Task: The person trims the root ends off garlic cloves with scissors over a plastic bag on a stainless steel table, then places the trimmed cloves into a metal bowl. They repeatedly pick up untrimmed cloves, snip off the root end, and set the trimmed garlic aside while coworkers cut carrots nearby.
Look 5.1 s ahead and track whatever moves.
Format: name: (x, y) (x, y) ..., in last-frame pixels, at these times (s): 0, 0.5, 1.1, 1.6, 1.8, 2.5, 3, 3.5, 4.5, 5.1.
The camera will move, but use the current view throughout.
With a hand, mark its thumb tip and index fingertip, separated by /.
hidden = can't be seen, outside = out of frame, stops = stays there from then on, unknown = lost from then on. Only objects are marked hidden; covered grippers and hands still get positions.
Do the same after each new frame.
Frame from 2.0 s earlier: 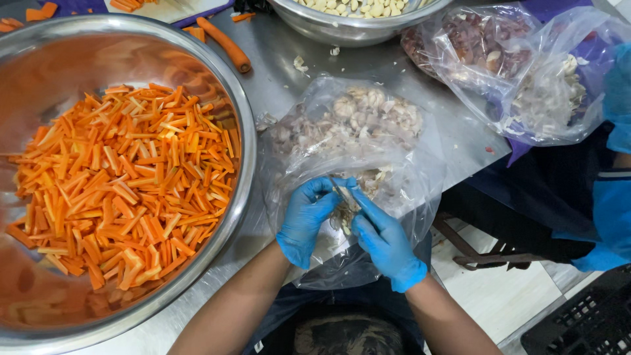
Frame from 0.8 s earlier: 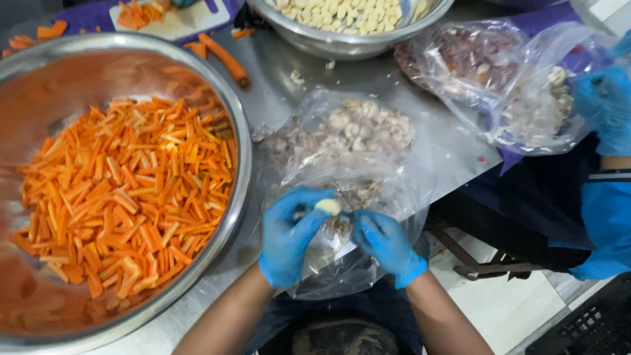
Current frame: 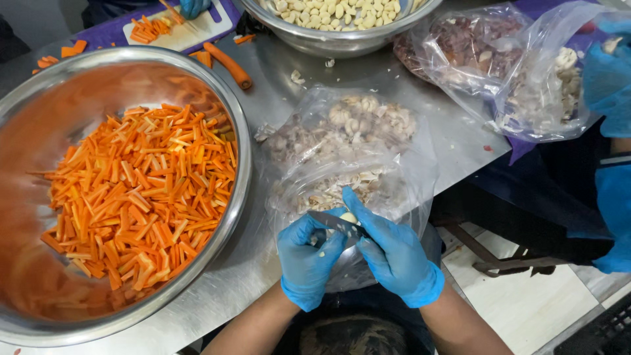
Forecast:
small steel knife: (345, 228) (351, 210) (349, 195) (329, 215) (339, 205) (355, 191) (340, 194) (341, 195) (356, 188) (356, 184)
plump garlic clove: (348, 218) (339, 215) (342, 206) (298, 108) hidden hidden hidden hidden hidden hidden
left hand: (344, 235)/(343, 228) (335, 227)/(334, 214) (338, 214)/(336, 207) (295, 104)/(292, 119) (321, 25)/(318, 8) (334, 198)/(340, 189) (342, 207)/(344, 200) (339, 207)/(341, 205) (342, 199)/(341, 194) (340, 194)/(343, 186)
right hand: (358, 240)/(354, 197) (359, 234)/(350, 194) (357, 208)/(339, 193) (335, 212)/(328, 198) (342, 200)/(329, 193) (361, 194)/(349, 173) (355, 208)/(346, 186) (355, 210)/(345, 191) (364, 200)/(358, 201) (365, 197)/(356, 198)

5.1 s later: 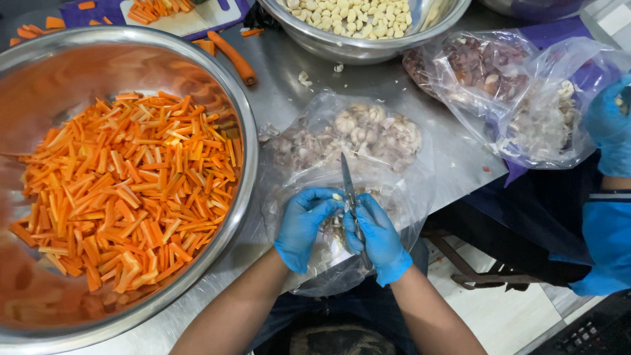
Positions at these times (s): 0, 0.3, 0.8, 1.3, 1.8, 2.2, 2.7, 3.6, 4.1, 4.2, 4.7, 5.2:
small steel knife: (350, 194) (341, 193) (335, 200) (340, 196) (336, 198) (336, 196) (337, 193) (330, 196) (331, 182) (346, 187) (327, 194) (331, 208)
right hand: (358, 208)/(349, 209) (354, 219)/(354, 184) (353, 226)/(348, 197) (351, 216)/(345, 193) (351, 223)/(346, 190) (348, 219)/(341, 191) (346, 215)/(342, 188) (350, 219)/(348, 182) (352, 209)/(349, 181) (357, 201)/(351, 176) (348, 221)/(343, 189) (350, 230)/(340, 195)

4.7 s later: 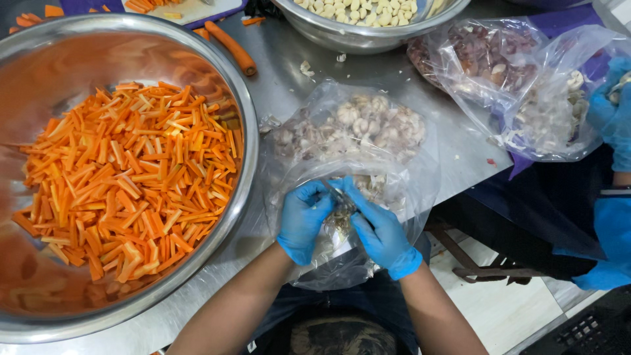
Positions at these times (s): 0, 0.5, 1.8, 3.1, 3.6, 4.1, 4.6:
small steel knife: (342, 196) (342, 209) (319, 213) (340, 226) (345, 246) stops
small garlic clove: (332, 193) (343, 200) (336, 195) hidden hidden hidden hidden
left hand: (335, 195)/(340, 192) (336, 208)/(341, 198) (332, 201)/(338, 190) unknown
right hand: (356, 218)/(351, 186) (357, 227)/(348, 192) (348, 225)/(345, 189) (339, 209)/(338, 192) (341, 196)/(339, 188) (309, 239)/(314, 232) (351, 227)/(350, 206)

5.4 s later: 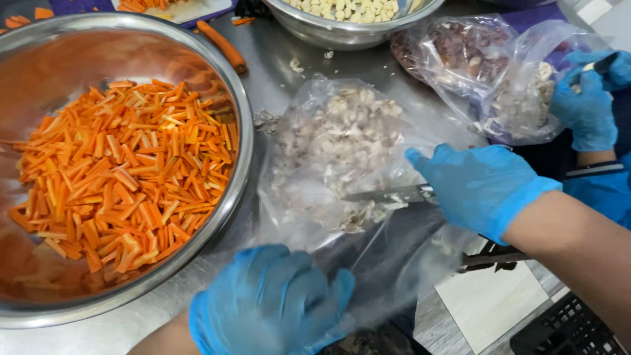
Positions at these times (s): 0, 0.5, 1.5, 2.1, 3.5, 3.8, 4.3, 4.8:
small steel knife: (409, 193) (445, 149) (387, 267) (471, 208) (370, 160) (379, 150) (417, 88) hidden
clear plastic bag of unpeeled garlic: (355, 192) (354, 176) (353, 193) (352, 183) (349, 157) (351, 153) (376, 120) (352, 133)
left hand: (330, 313)/(339, 282) (359, 281)/(365, 263) (303, 332)/(298, 316) (326, 261)/(308, 267) (348, 197)/(348, 192) (348, 172)/(347, 151) (365, 126)/(356, 99) (355, 138)/(348, 100)
right hand: (445, 190)/(416, 153) (462, 148)/(449, 138) (396, 260)/(394, 262) (456, 182)/(462, 184) (367, 165)/(371, 163) (379, 168)/(390, 143) (415, 100)/(424, 63) (375, 124)/(374, 105)

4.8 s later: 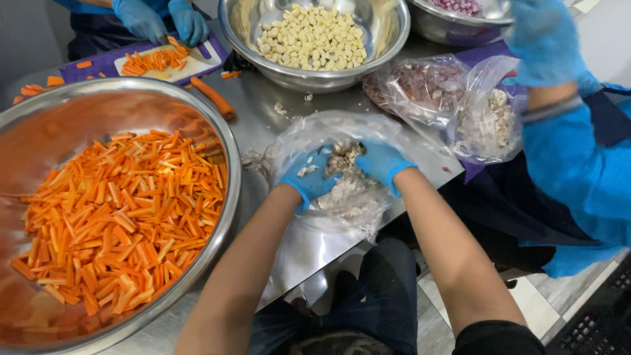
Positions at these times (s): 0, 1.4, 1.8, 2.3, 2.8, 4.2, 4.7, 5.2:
small steel knife: hidden (388, 185) (354, 171) (353, 181) (365, 190) (351, 189) (340, 186) (346, 185)
clear plastic bag of unpeeled garlic: (337, 170) (344, 186) stops
garlic bulb piece: hidden (342, 182) (325, 185) (337, 193) (337, 199) (330, 197) (329, 197) (328, 192)
left hand: (339, 175)/(330, 141) (344, 196)/(338, 166) (313, 187)/(330, 174) (331, 211)/(334, 183) (331, 202)/(335, 192) (322, 197)/(330, 195) (330, 200)/(335, 201) (329, 197)/(332, 189)
right hand: (356, 161)/(355, 144) (377, 209)/(371, 192) (353, 181)/(351, 166) (339, 205)/(341, 186) (342, 214)/(344, 187) (346, 198)/(332, 199) (337, 200)/(336, 202) (334, 196)/(328, 195)

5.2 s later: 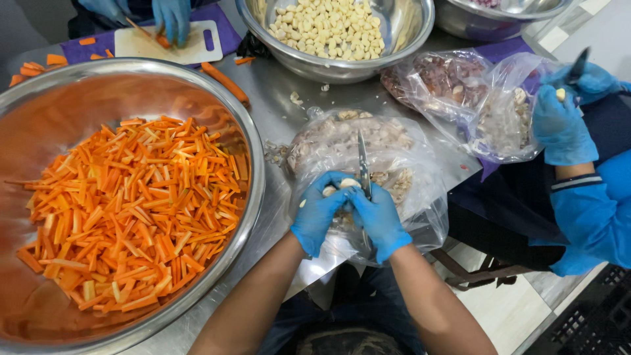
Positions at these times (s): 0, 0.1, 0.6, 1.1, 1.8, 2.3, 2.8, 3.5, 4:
small steel knife: (365, 177) (366, 179) (377, 175) (359, 184) (386, 181) (351, 182) (344, 186) stops
garlic bulb piece: (347, 184) (343, 182) (333, 182) (349, 194) (361, 192) (342, 184) (332, 192) hidden hidden
left hand: (349, 190)/(351, 181) (344, 185)/(348, 180) (337, 184)/(341, 182) (350, 195)/(352, 200) (345, 193)/(353, 189) (342, 188)/(345, 188) (340, 194)/(345, 194) (345, 196)/(355, 197) (347, 200)/(357, 202)
right hand: (353, 189)/(345, 187) (355, 191)/(346, 187) (355, 192)/(356, 179) (349, 206)/(349, 186) (365, 196)/(364, 188) (358, 201)/(362, 169) (357, 204)/(351, 174) (358, 204)/(354, 171) (354, 202)/(348, 177)

